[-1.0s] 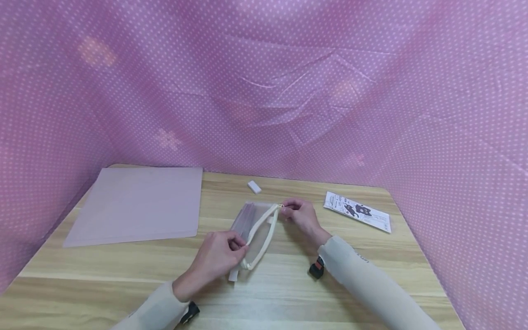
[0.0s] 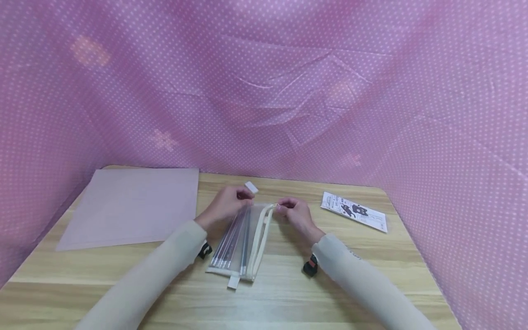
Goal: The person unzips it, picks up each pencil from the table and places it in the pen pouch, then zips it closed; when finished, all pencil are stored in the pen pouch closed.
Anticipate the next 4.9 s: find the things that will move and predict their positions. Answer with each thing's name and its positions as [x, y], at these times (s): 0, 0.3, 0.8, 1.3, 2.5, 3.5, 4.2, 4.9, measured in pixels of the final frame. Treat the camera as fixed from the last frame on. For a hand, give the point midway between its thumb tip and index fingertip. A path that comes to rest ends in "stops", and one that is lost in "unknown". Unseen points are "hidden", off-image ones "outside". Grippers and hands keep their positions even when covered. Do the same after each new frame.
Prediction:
clear mesh pencil pouch with cream zipper: [243, 241] [243, 242] [242, 243] [242, 245] [244, 247] [246, 250] stops
left hand: [250, 200] [257, 198] [257, 203] [256, 202] [259, 205] stops
right hand: [273, 207] [271, 206] [269, 207] [268, 206] [270, 209] [269, 209] [271, 212] [269, 224]

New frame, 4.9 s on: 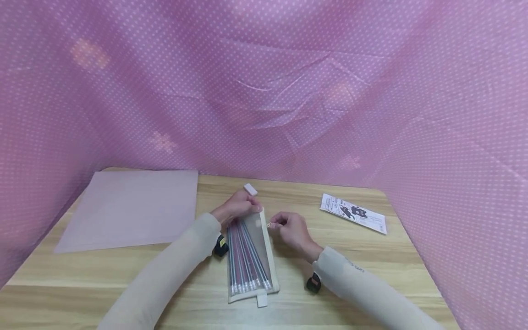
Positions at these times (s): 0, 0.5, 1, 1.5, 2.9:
right hand: [268, 226] [268, 238] [276, 255] [278, 278] [293, 269]

